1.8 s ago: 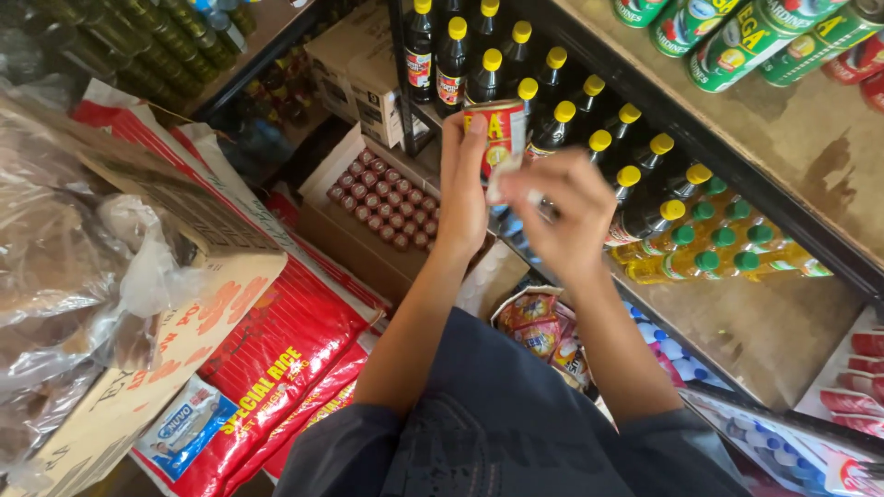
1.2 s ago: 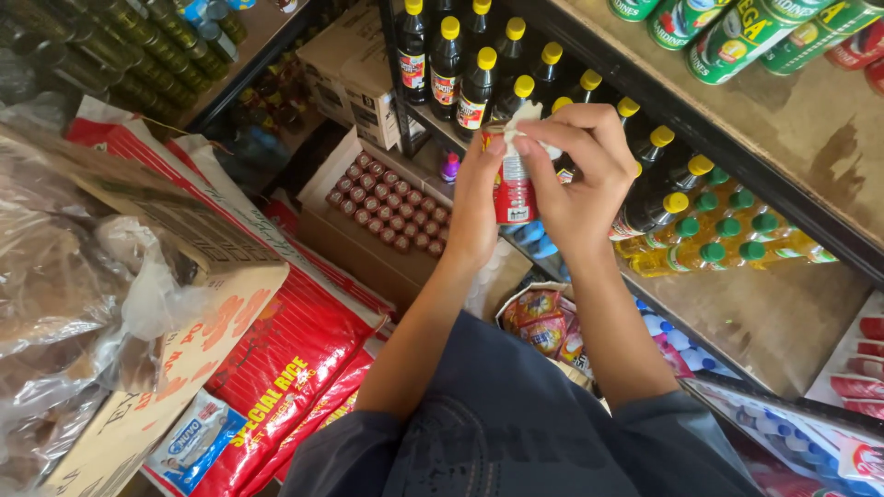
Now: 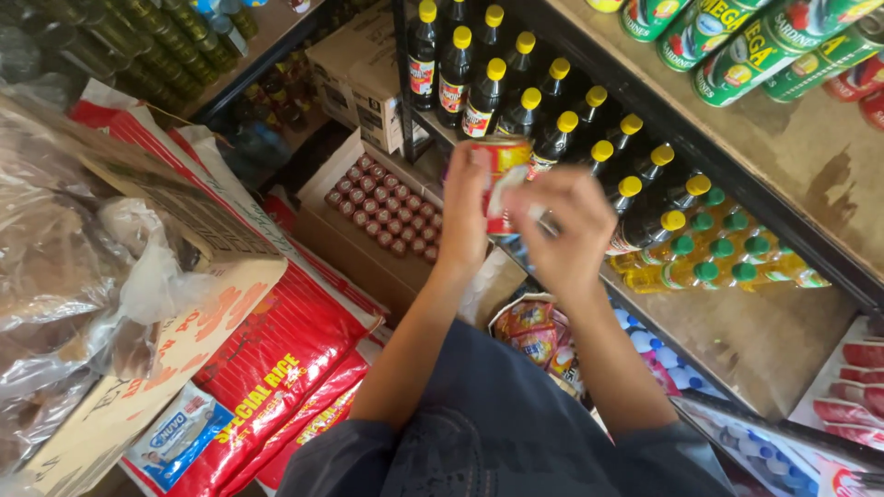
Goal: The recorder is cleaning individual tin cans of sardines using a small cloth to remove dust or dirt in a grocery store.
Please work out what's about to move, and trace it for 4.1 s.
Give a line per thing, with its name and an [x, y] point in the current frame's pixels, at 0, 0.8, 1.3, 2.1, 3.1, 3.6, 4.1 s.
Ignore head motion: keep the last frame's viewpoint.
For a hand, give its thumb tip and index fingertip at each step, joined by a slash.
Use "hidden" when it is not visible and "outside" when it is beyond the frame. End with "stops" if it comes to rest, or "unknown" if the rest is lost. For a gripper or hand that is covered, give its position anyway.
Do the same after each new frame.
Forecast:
red sardine can: [500, 182] [492, 172] [488, 164] [496, 195] [500, 188] [502, 193] [502, 204]
small white cloth: [510, 188] [499, 207] [498, 207] [513, 153] [516, 181] [516, 194] [511, 205]
left hand: [481, 151]/[500, 148] [484, 148]/[501, 141] [479, 141]/[491, 128] [485, 155]/[501, 148] [498, 159]/[514, 146] [499, 161]/[516, 141] [488, 174]/[513, 158]
right hand: [509, 195]/[512, 193] [493, 214]/[495, 208] [492, 215]/[496, 209] [507, 161]/[509, 157] [510, 185]/[519, 182] [512, 201]/[518, 197] [509, 212]/[515, 207]

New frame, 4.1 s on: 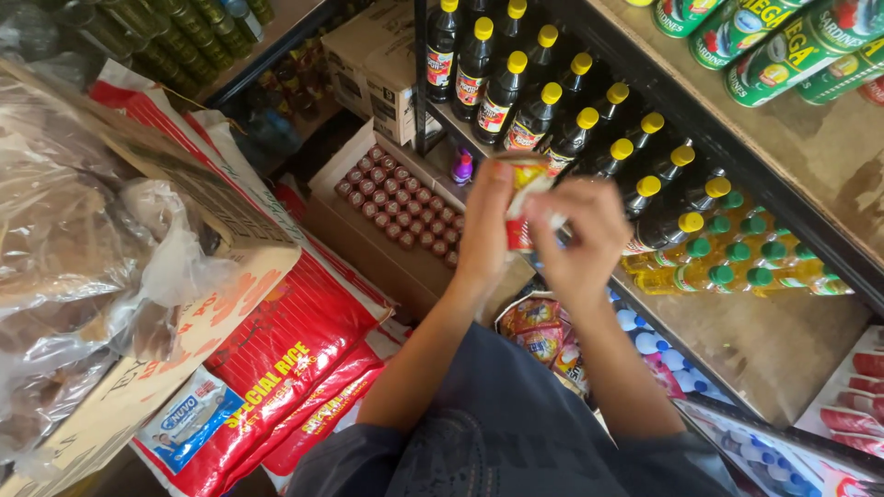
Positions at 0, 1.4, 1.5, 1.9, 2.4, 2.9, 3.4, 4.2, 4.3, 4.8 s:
red sardine can: [522, 197] [536, 216] [524, 203] [533, 213] [529, 216] [518, 205] [511, 197] [528, 213] stops
small white cloth: [530, 199] [551, 165] [538, 184] [544, 165] [539, 166] [529, 176] [514, 199] [538, 159] stops
left hand: [510, 166]/[535, 152] [521, 180]/[535, 166] [503, 170]/[529, 164] [521, 177]/[538, 170] [513, 177]/[536, 166] [504, 167]/[524, 156] [495, 163]/[516, 159] [514, 173]/[533, 169] stops
right hand: [529, 206]/[535, 201] [555, 177]/[555, 168] [544, 196]/[539, 197] [554, 178]/[543, 173] [545, 183]/[539, 175] [536, 185]/[531, 185] [523, 204]/[520, 199] [542, 169]/[539, 161] [538, 179]/[536, 171] [543, 172]/[541, 163]

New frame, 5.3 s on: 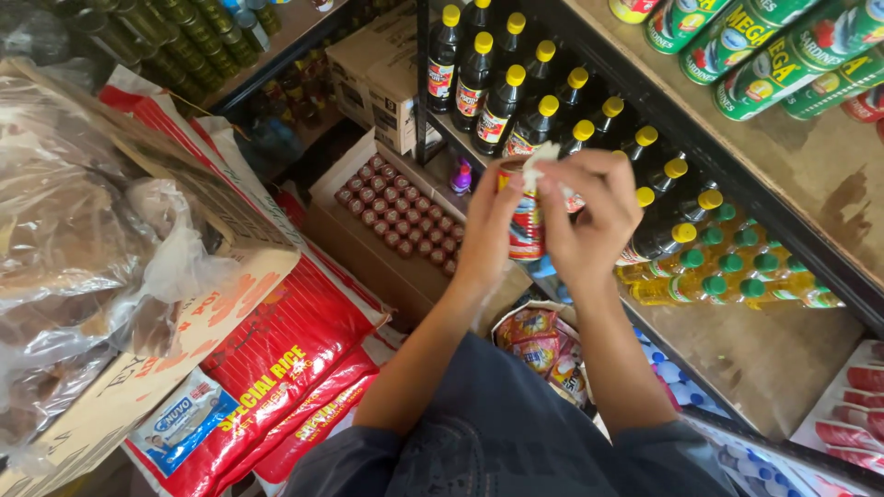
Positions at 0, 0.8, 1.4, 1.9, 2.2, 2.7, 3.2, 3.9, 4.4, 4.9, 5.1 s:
red sardine can: [525, 215] [510, 195] [543, 223] [537, 212] [498, 175] [506, 180] [514, 189] [518, 199] [510, 189] stops
small white cloth: [539, 164] [518, 223] [561, 166] [555, 166] [507, 215] [508, 217] [519, 202] [535, 180] [516, 191] [507, 199] [513, 198]
left hand: [525, 180]/[535, 164] [498, 164]/[511, 158] [544, 189]/[548, 170] [534, 183]/[542, 169] [495, 160]/[499, 141] [494, 153]/[505, 143] [501, 157]/[510, 147] [514, 167]/[521, 154] [500, 156]/[513, 150] [484, 152]/[502, 152] [489, 154]/[498, 153]
right hand: [542, 174]/[540, 166] [522, 229]/[524, 223] [561, 177]/[563, 166] [551, 176]/[554, 166] [511, 219]/[511, 215] [515, 216]/[517, 213] [522, 205]/[523, 203] [533, 187]/[534, 180] [522, 200]/[521, 194] [510, 208]/[510, 202] [516, 199]/[516, 199]

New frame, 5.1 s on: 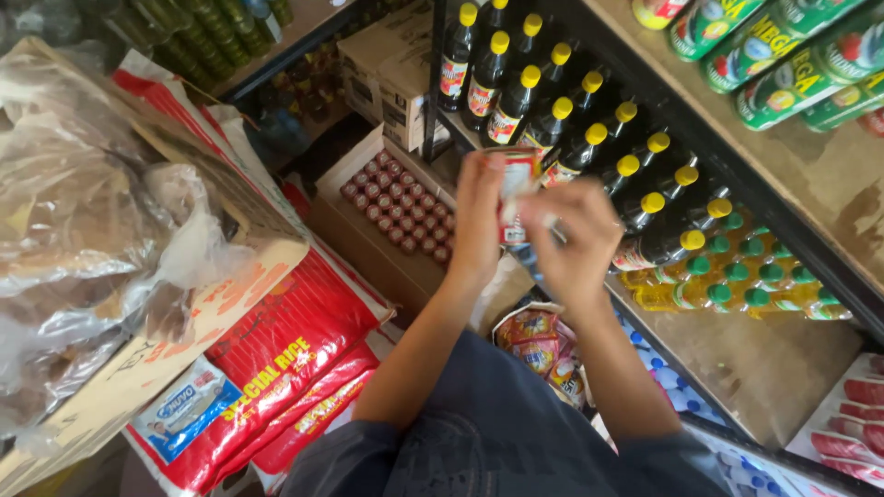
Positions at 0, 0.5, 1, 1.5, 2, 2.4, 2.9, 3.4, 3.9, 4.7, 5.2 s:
red sardine can: [514, 195] [523, 199] [528, 212] [526, 217] [545, 220] [538, 218] [530, 199] [544, 207] [540, 210] [520, 181] [527, 196]
small white cloth: [521, 204] [530, 197] [545, 183] [540, 185] [564, 179] [550, 192] [538, 183] [570, 155] [560, 167] [526, 196] [535, 185]
left hand: [498, 159]/[506, 158] [518, 164]/[521, 147] [521, 176]/[527, 167] [518, 180]/[527, 167] [543, 184]/[551, 170] [531, 177]/[542, 168] [522, 160]/[533, 154] [542, 173]/[551, 157] [537, 176]/[548, 169] [514, 153]/[523, 141] [519, 156]/[537, 154]
right hand: [523, 205]/[523, 205] [531, 202]/[535, 197] [546, 192]/[548, 186] [542, 191]/[543, 186] [561, 190]/[564, 181] [554, 197]/[556, 195] [543, 187]/[543, 181] [577, 166]/[572, 151] [563, 179]/[559, 166] [533, 196]/[531, 191] [545, 186]/[540, 180]

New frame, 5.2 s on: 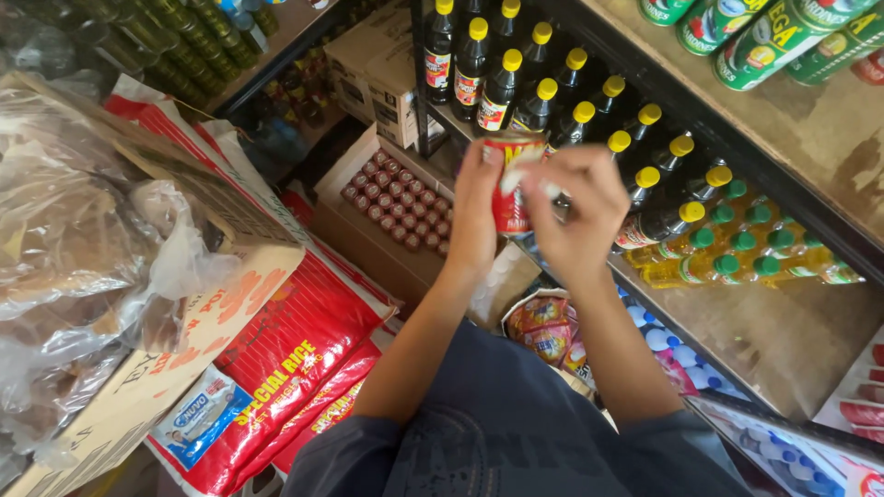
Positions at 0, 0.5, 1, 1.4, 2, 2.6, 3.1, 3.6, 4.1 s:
red sardine can: [511, 186] [514, 191] [510, 196] [504, 188] [510, 199] [493, 174] [489, 176] [488, 179] [512, 190]
small white cloth: [518, 175] [529, 165] [525, 159] [506, 190] [519, 154] [496, 205] [491, 209] [491, 200] [555, 146]
left hand: [498, 148]/[519, 144] [509, 155]/[523, 147] [503, 166]/[513, 149] [487, 162]/[503, 160] [493, 164]/[510, 154] [472, 147]/[498, 143] [464, 141]/[491, 135] [470, 141]/[495, 135] [554, 231]/[524, 159]
right hand: [528, 176]/[522, 170] [532, 172]/[529, 163] [529, 167]/[524, 157] [512, 192]/[512, 185] [519, 162]/[519, 152] [501, 209]/[502, 197] [497, 211]/[492, 203] [498, 205]/[497, 193] [555, 147]/[558, 137]

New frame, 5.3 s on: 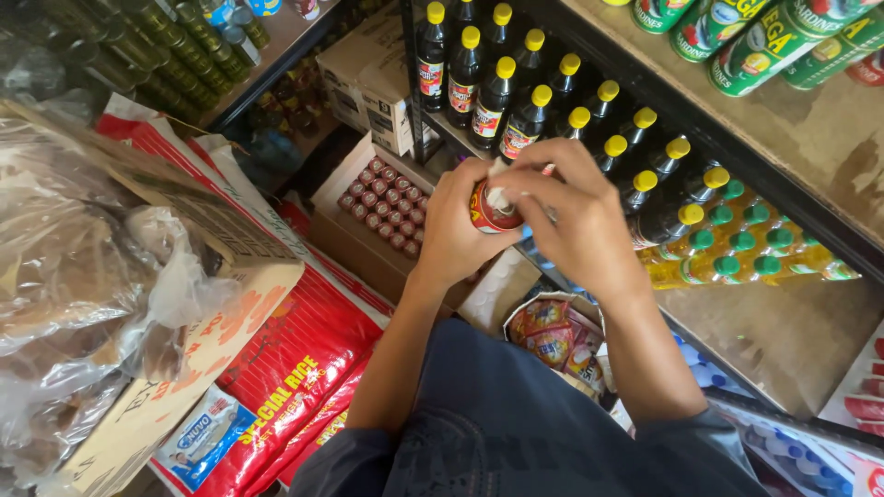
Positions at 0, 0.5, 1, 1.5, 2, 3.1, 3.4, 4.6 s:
red sardine can: [493, 207] [495, 208] [498, 202] [502, 196] [499, 194] [502, 192] [499, 189] [505, 184]
small white cloth: [499, 188] [502, 195] [514, 223] [504, 210] [515, 228] [493, 223] [518, 209] [519, 208]
left hand: [524, 231]/[498, 169] [521, 229]/[505, 171] [527, 218]/[510, 172] [541, 215]/[515, 167] [540, 208]/[512, 160] [538, 211]/[512, 162] [537, 208]/[507, 156] [541, 203]/[517, 151]
right hand: [509, 187]/[498, 184] [506, 184]/[497, 178] [511, 220]/[510, 209] [504, 209]/[503, 198] [521, 223]/[520, 215] [507, 215]/[497, 221] [529, 206]/[525, 203] [524, 197]/[517, 195]

